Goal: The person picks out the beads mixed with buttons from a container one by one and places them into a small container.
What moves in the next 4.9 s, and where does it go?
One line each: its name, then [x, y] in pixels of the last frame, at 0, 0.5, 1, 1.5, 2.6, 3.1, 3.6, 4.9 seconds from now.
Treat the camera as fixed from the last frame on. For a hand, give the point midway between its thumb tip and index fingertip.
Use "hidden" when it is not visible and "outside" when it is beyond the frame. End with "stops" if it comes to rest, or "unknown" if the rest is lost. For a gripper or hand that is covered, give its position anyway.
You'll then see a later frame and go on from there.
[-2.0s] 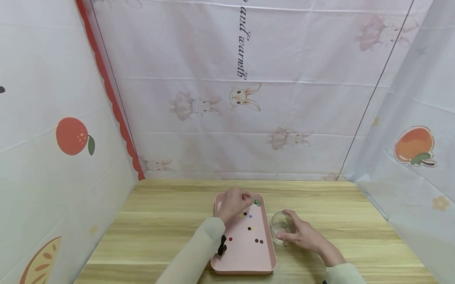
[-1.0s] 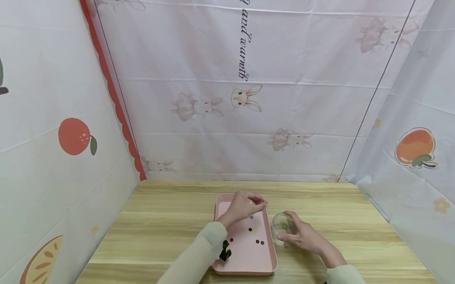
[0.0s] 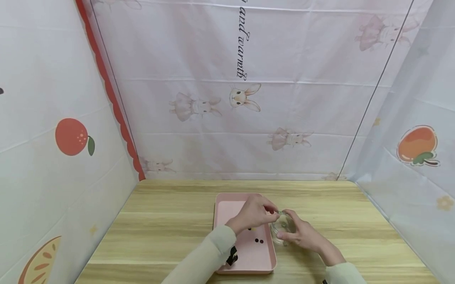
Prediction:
green glass bead: hidden hidden hidden [255, 201] [255, 201] [255, 202] [256, 202] [265, 204]
left hand: [276, 215] [276, 217] [261, 204] [248, 203] [250, 202] [252, 205] [250, 204] [262, 205]

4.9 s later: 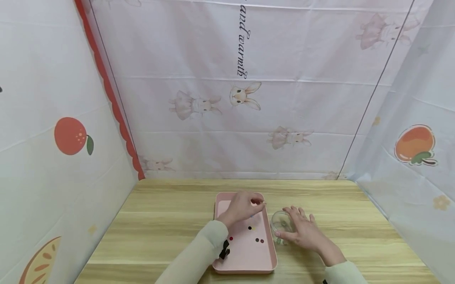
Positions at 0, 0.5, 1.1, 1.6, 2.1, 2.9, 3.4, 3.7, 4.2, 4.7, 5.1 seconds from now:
green glass bead: [264, 204] [272, 207] [280, 212] hidden hidden hidden hidden hidden hidden hidden hidden
green glass bead: hidden hidden hidden hidden hidden [259, 202] [259, 202] [259, 202] [260, 207] [262, 220] [264, 230]
left hand: [262, 204] [268, 207] [277, 213] [279, 219] [276, 211] [252, 200] stops

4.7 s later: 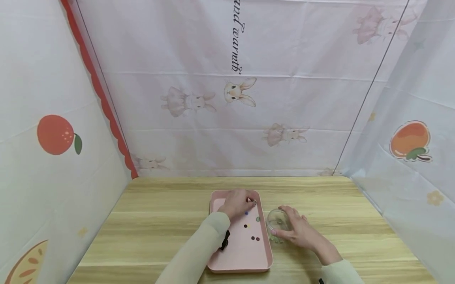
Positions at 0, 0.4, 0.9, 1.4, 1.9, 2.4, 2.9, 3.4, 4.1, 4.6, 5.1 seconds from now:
green glass bead: [253, 200] [254, 200] [256, 197] [269, 201] [280, 209] hidden hidden hidden hidden hidden hidden
green glass bead: [258, 219] [260, 230] [262, 245] [266, 261] [260, 269] [259, 270] [259, 270] [259, 270] [259, 270] [259, 270] hidden
left hand: [251, 202] [249, 200] [253, 196] [266, 201] [276, 209] [279, 213] [275, 215] [260, 219] [257, 236] [252, 255] [254, 263]

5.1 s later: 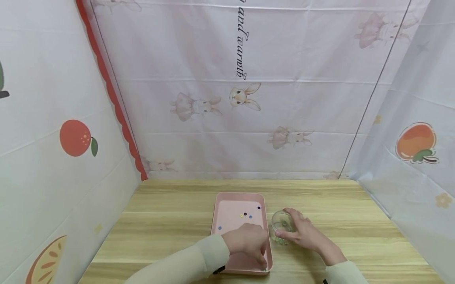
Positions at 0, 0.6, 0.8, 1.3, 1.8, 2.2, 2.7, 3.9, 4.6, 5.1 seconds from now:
green glass bead: hidden hidden hidden hidden [260, 207] [258, 201] [269, 207] [288, 212] hidden hidden
left hand: [259, 261] [257, 263] [255, 264] [252, 260] [258, 209] [258, 202] [265, 207] [283, 211] [286, 213] [286, 213]

